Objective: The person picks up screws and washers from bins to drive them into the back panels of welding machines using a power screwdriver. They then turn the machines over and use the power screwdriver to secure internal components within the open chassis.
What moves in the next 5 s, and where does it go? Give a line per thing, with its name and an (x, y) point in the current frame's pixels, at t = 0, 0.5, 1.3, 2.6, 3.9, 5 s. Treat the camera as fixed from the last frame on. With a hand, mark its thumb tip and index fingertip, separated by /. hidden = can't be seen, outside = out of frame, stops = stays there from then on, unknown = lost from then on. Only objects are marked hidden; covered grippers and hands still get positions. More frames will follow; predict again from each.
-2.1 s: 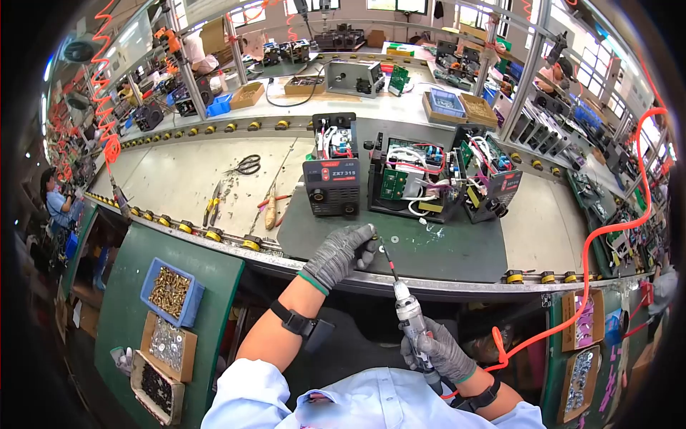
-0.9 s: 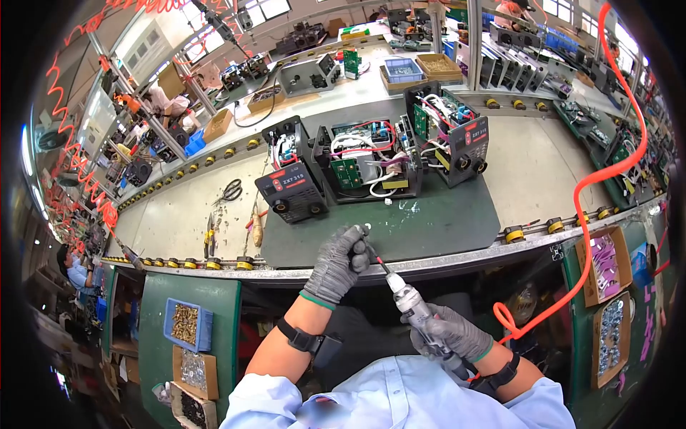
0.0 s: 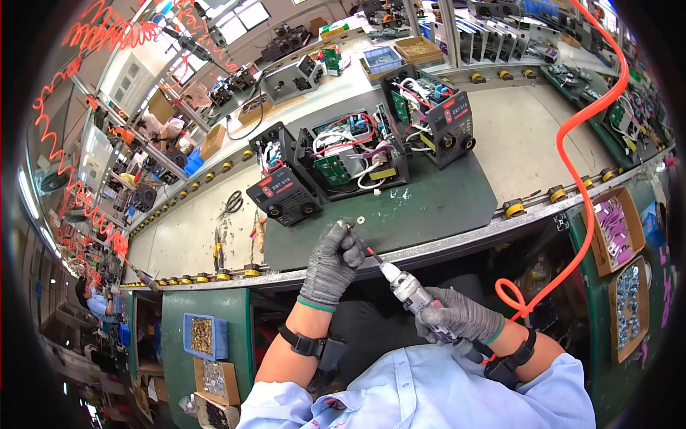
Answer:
silver pneumatic screwdriver with red-banded bit: (418, 300) (423, 298) (425, 298) (407, 293) (374, 245) (361, 240)
open black welding machine: (353, 153) (353, 153) (353, 153) (353, 153) (368, 157) (343, 135)
brass screw: (348, 228) (359, 214) (375, 218) (348, 213) hidden hidden
left hand: (340, 222)/(350, 223) (347, 216)/(350, 222) (352, 237)/(342, 231) (343, 205)/(343, 211) (398, 134)/(364, 111) (292, 137)/(280, 138)
right hand: (423, 315)/(411, 311) (425, 319)/(418, 311) (429, 316)/(424, 313) (421, 309)/(398, 303) (373, 246)/(363, 256) (372, 219)/(343, 236)

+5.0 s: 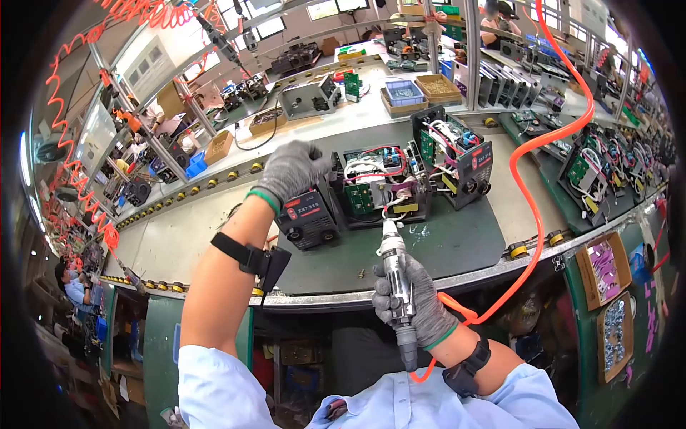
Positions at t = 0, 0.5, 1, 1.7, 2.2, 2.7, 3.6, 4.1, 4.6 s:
silver pneumatic screwdriver with red-banded bit: (397, 273) (395, 278) (418, 297) (441, 292) (375, 241) (369, 226) (452, 252) stops
open black welding machine: (305, 209) (302, 202) (308, 194) (301, 197) (319, 198) (292, 220) (330, 209) (323, 208) (323, 208)
left hand: (332, 163)/(316, 161) (334, 193)/(322, 187) (334, 186)/(327, 178) (289, 226)/(288, 231) (279, 176)/(279, 180) (265, 223)/(267, 233) (325, 188)/(323, 185) (294, 142)/(288, 137) (300, 209)/(290, 212)
right hand: (408, 255)/(378, 269) (410, 253)/(378, 271) (429, 294)/(400, 303) (451, 306)/(427, 298) (382, 240)/(367, 240) (371, 213)/(361, 218) (466, 248)/(428, 257) stops

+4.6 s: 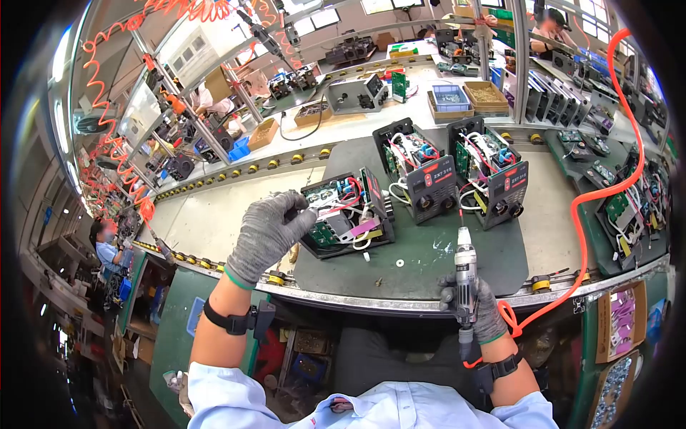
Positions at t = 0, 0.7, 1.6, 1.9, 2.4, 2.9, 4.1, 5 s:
silver pneumatic screwdriver with red-banded bit: (466, 279) (466, 279) (465, 279) (466, 280) (449, 341) (424, 348) (452, 346) (363, 329)
brass screw: (378, 281) (378, 281) hidden hidden hidden (384, 275) (420, 263) (339, 258)
left hand: (314, 214)/(306, 215) (374, 237)/(373, 218) (358, 217)/(354, 209) (381, 250)/(374, 241) (378, 283)/(375, 276) (377, 265)/(383, 273) (397, 248)/(394, 246) (311, 248)/(315, 251)
right hand: (482, 278)/(443, 280) (483, 279)/(442, 280) (482, 285)/(444, 282) (482, 286)/(444, 283) (454, 354)/(436, 343) (431, 366)/(416, 356) (465, 357)/(440, 354) (366, 341)/(360, 336)

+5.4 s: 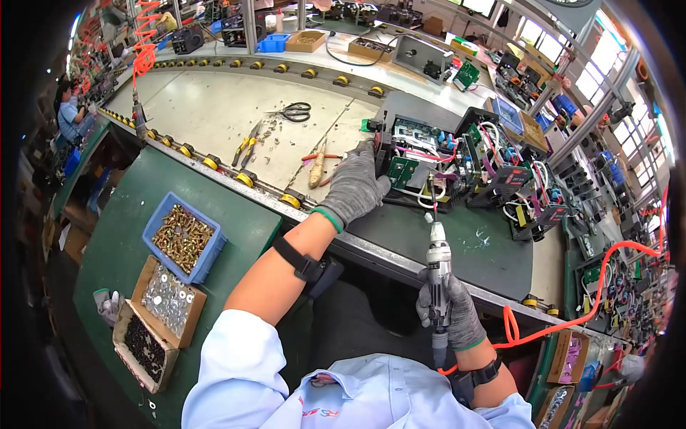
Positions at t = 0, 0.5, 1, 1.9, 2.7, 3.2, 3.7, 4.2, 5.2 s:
silver pneumatic screwdriver with red-banded bit: (438, 273) (432, 272) (436, 272) (444, 265) (444, 277) (446, 305) (509, 304) (553, 347) (548, 341)
left hand: (384, 180)/(364, 140) (381, 178)/(368, 141) (381, 178)/(367, 144) (381, 177)/(368, 139) (377, 190)/(370, 153) (436, 254)/(441, 271) (492, 323)/(492, 291) (403, 233)/(391, 241) (403, 233)/(392, 241)
right hand: (454, 279)/(423, 278) (453, 271)/(416, 273) (464, 260)/(417, 265) (471, 251)/(424, 260) (463, 254)/(423, 263) (468, 300)/(421, 298) (508, 342)/(503, 316) (548, 351)/(554, 355) (547, 347)/(555, 344)

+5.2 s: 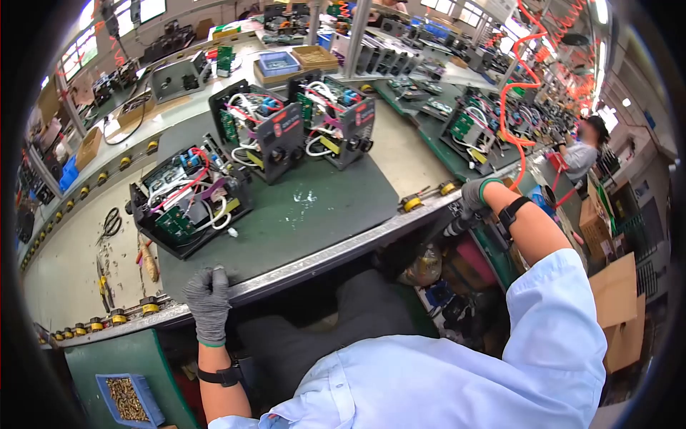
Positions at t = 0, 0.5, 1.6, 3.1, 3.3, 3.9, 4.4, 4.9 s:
pneumatic screwdriver with green collar: (109, 20) (109, 20) (109, 20) (83, 58) (93, 81) (115, 129) (131, 131) (117, 131)
open black welding machine: (190, 199) (190, 199) (182, 192) (188, 159) (194, 160) (210, 178) stops
left hand: (219, 269)/(219, 281) (218, 266)/(218, 280) (153, 211)/(152, 202) (178, 185)/(205, 206) (184, 182)/(203, 189) (207, 205)/(211, 206) (208, 209)/(210, 206) (203, 205)/(208, 205)
right hand: (467, 225)/(474, 214) (478, 208)/(473, 202) (275, 159)/(269, 143) (75, 50)/(79, 52) (88, 89)/(95, 89) (118, 149)/(125, 138) (136, 147)/(141, 132) (116, 156)/(123, 144)

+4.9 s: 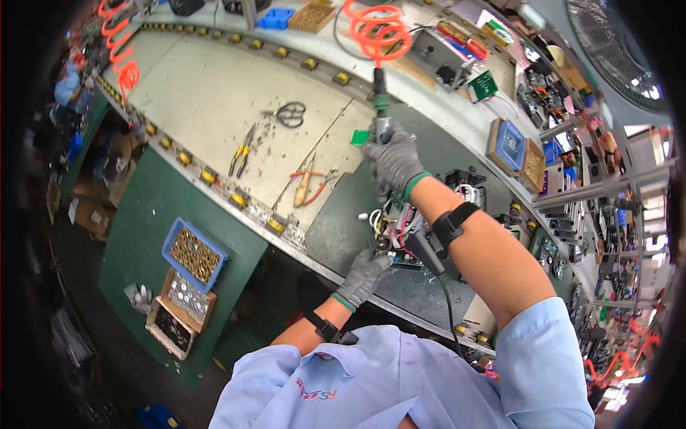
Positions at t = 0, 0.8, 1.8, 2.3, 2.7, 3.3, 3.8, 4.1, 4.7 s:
pneumatic screwdriver with green collar: (385, 150) (522, 152) (467, 182) (466, 179) (517, 150) (560, 214) (516, 217) (505, 217) (507, 219)
open black welding machine: (405, 223) (398, 182) stops
open black welding machine: (465, 197) (464, 215) (454, 241) (452, 243) (457, 230) (449, 203) stops
open black welding machine: (495, 251) (495, 251) (495, 251) (495, 251) (495, 251) (501, 250) (489, 271) stops
left hand: (389, 256)/(388, 245) (461, 237)/(455, 246) (437, 271)/(435, 259) (438, 271)/(436, 259) (432, 253)/(433, 248) (491, 278)/(489, 282) (470, 295)/(470, 286) (466, 300)/(467, 288) (466, 300)/(467, 290)
right hand: (362, 147)/(373, 134) (507, 142)/(517, 135) (454, 170)/(466, 162) (453, 170)/(464, 159) (507, 137)/(517, 130) (549, 205)/(558, 194) (504, 207)/(515, 195) (496, 208)/(509, 196) (497, 209)/(508, 199)

